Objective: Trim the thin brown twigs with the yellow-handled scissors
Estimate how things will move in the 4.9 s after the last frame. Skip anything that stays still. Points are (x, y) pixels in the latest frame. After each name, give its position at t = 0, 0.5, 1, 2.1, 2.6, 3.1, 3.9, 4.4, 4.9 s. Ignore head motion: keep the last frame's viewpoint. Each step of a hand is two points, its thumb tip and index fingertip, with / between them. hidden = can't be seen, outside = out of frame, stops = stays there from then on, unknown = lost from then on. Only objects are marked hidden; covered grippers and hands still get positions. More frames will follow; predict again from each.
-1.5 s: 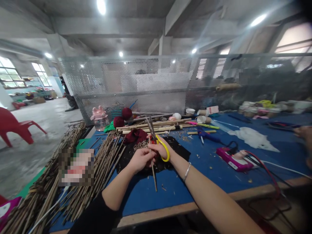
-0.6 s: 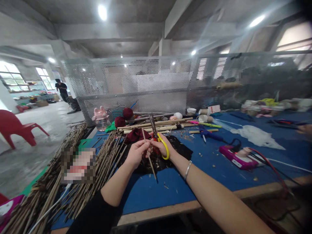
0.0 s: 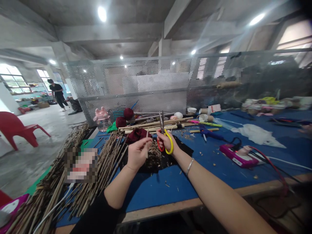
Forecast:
yellow-handled scissors: (164, 131) (164, 132) (161, 134) (153, 138) (153, 139) stops
thin brown twig: (147, 143) (158, 156) (155, 159) (151, 154) stops
left hand: (151, 143)/(152, 140) (154, 156)/(162, 153) (156, 146)/(154, 151) (154, 142)/(153, 140) (153, 142)/(153, 139) (152, 143)/(153, 141) (151, 143)/(152, 139) (150, 142)/(152, 140) (150, 143)/(153, 147)
right hand: (157, 132)/(158, 133) (157, 134)/(156, 133) (153, 139)/(154, 132) (151, 143)/(148, 140) (150, 142)/(149, 144) (149, 141)/(149, 145) (148, 145)/(147, 142) (147, 144)/(149, 145) (145, 150)/(147, 140)

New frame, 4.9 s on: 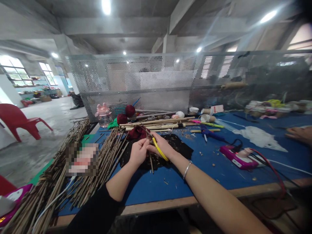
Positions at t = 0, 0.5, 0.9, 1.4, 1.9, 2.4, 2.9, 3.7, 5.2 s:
left hand: (150, 140)/(153, 145) (149, 140)/(153, 142) (148, 139)/(151, 138) (150, 139)/(152, 142) (149, 138)/(151, 142) (150, 139)/(150, 137) stops

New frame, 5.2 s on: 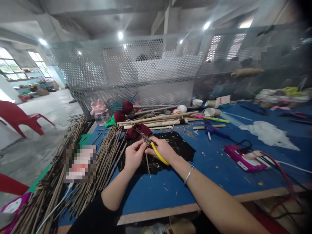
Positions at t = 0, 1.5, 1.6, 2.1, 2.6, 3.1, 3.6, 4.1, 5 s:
thin brown twig: (146, 154) (145, 156) (145, 157) (143, 155) (146, 154) (146, 153) (146, 155) (138, 153) (146, 153)
left hand: (146, 144)/(147, 141) (147, 145)/(145, 145) (148, 145)/(145, 145) (147, 145)/(146, 144) (146, 144)/(147, 143) (147, 145)/(148, 145) (145, 144)/(146, 143) (139, 141)/(142, 140) (149, 145)/(149, 142)

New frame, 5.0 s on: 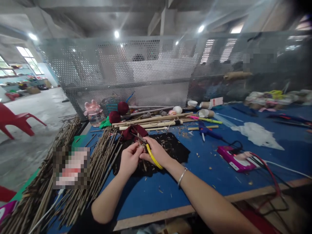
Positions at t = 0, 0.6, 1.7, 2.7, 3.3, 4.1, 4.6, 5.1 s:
left hand: (145, 147)/(145, 143) (145, 148)/(147, 152) (144, 148)/(145, 141) (143, 147)/(146, 150) (142, 147)/(145, 141) (142, 147)/(146, 151) stops

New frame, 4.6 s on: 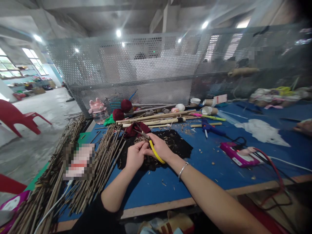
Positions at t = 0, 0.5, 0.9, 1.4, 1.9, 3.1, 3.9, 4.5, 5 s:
left hand: (147, 144)/(150, 147) (147, 144)/(150, 147) (147, 143)/(150, 143) (145, 142)/(149, 143) (147, 143)/(151, 142) (146, 141)/(146, 138) (147, 142)/(148, 145) (146, 141)/(148, 144) (142, 139)/(144, 139)
right hand: (142, 153)/(145, 138) (142, 152)/(145, 142) (143, 150)/(145, 141) (143, 153)/(145, 140) (143, 158)/(144, 136) (145, 149)/(147, 137) (143, 153)/(145, 138) (143, 151)/(145, 141) (145, 146)/(148, 137)

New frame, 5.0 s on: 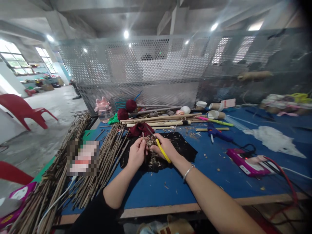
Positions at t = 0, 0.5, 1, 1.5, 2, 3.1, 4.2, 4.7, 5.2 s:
yellow-handled scissors: (156, 140) (168, 132) (171, 130) (169, 130) (169, 130) (172, 130) (191, 126) (189, 125) (184, 126)
thin brown twig: (144, 146) (129, 136) (138, 133) (142, 134) (149, 132) (159, 129) (174, 131) (167, 133) (170, 137)
left hand: (146, 140)/(148, 140) (134, 134)/(134, 135) (139, 137)/(139, 137) (141, 137)/(141, 138) (148, 132)/(151, 132) (156, 132)/(157, 133) (174, 133)/(173, 135) (163, 134)/(167, 137) (168, 138)/(169, 141)
right hand: (149, 147)/(151, 138) (162, 132)/(163, 131) (165, 130)/(166, 127) (163, 130)/(164, 128) (164, 130)/(165, 127) (167, 129)/(168, 125) (188, 121)/(185, 126) (186, 121)/(184, 126) (179, 123)/(180, 126)

